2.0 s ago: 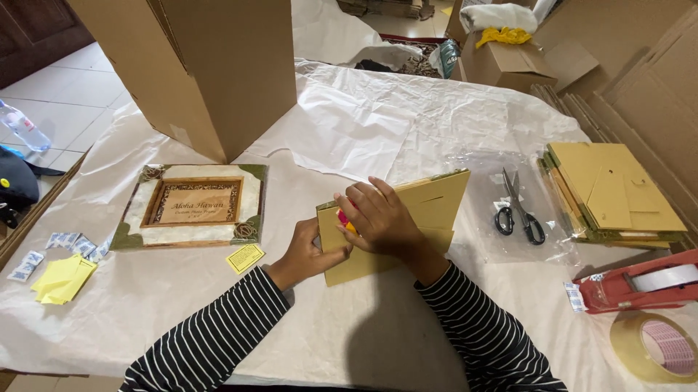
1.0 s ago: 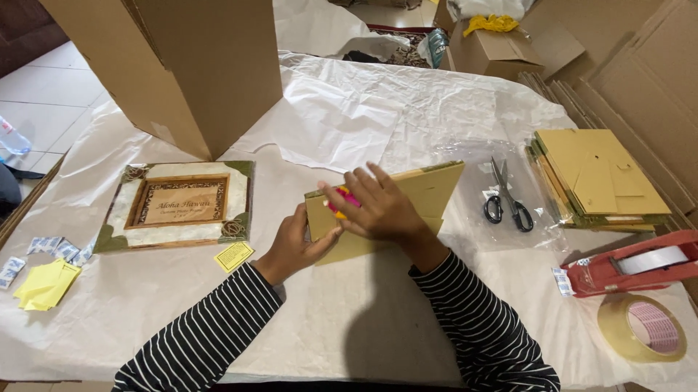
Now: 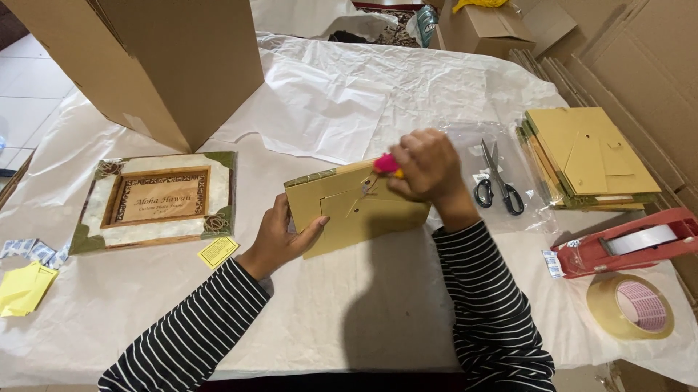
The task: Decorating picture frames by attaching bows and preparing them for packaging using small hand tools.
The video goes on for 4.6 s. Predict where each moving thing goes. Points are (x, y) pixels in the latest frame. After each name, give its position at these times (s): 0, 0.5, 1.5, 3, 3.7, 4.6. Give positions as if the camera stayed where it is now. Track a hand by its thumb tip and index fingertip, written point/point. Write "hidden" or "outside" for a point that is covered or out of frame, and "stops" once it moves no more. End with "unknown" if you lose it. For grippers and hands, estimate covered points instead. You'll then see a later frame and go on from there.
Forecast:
picture frame with tan cardboard back: (360, 203) (363, 201) (362, 197) (346, 188) stops
small hand tool with pink, orange and blue cloth: (385, 168) (367, 173) (328, 199) hidden (350, 207) hidden
left hand: (325, 222)/(307, 200) (325, 223)/(306, 202) (324, 220)/(304, 198) (309, 196)/(290, 174) stops
right hand: (382, 179)/(392, 150) (373, 180)/(368, 157) (337, 201)/(329, 201) (318, 245)/(311, 247) (347, 209)/(351, 208) (366, 213)/(372, 212)

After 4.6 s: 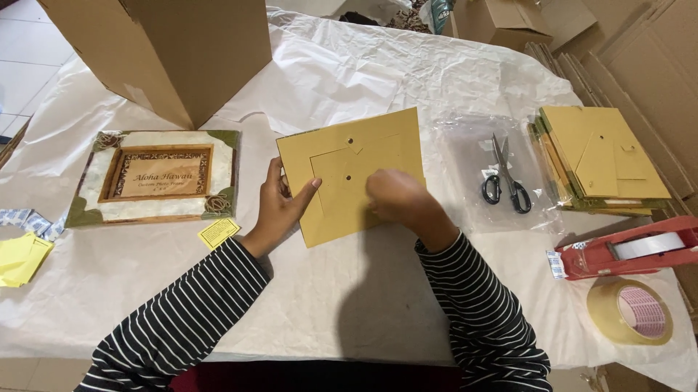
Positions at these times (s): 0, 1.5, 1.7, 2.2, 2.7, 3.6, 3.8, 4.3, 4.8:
small hand tool with pink, orange and blue cloth: hidden (416, 182) (422, 183) (402, 168) (416, 178) (415, 150) (410, 167) (422, 186) (352, 208)
left hand: (315, 181)/(296, 159) (317, 182)/(298, 161) (319, 183)/(300, 159) (326, 188)/(305, 163) (327, 189)/(307, 164) (324, 186)/(304, 161) (321, 186)/(303, 162) (322, 183)/(303, 160) (313, 181)/(297, 163)
right hand: (373, 202)/(379, 201) (415, 175)/(416, 170) (418, 175)/(420, 172) (396, 153)/(399, 148) (410, 170)/(413, 170) (413, 150)/(410, 146) (412, 171)/(410, 166) (430, 183)/(426, 180) (347, 207)/(346, 195)

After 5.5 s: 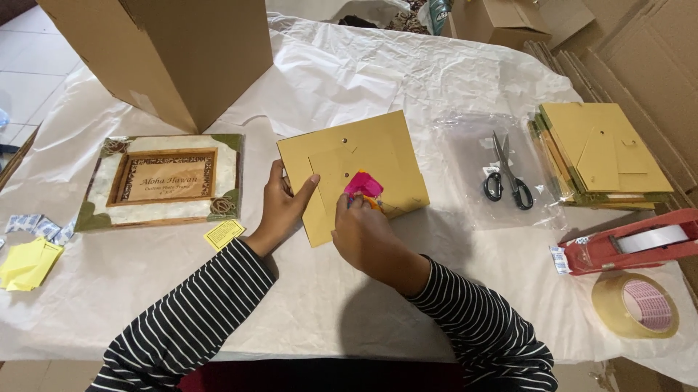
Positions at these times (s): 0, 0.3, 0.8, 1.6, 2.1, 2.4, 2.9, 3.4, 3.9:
picture frame with tan cardboard back: (354, 176) (353, 175) (354, 173) (354, 178) (352, 177) (355, 180) (368, 188) stops
small hand tool with pink, orange and blue cloth: (362, 191) (392, 159) (398, 194) (324, 172) (325, 146) (372, 105) (432, 126) (589, 112) (628, 157)
left hand: (313, 176)/(298, 165) (312, 176)/(297, 164) (314, 177)/(297, 163) (293, 172)/(299, 162) (291, 180)/(294, 166) (295, 181)/(299, 165) (309, 192)/(310, 177) (310, 202)/(305, 187) (306, 197)/(302, 187)
right hand: (339, 238)/(347, 201) (368, 202)/(383, 165) (367, 228)/(368, 218) (307, 253)/(308, 191) (302, 227)/(311, 162) (333, 176)/(359, 118) (412, 117)/(427, 130) (593, 92)/(597, 94) (614, 150)/(664, 149)

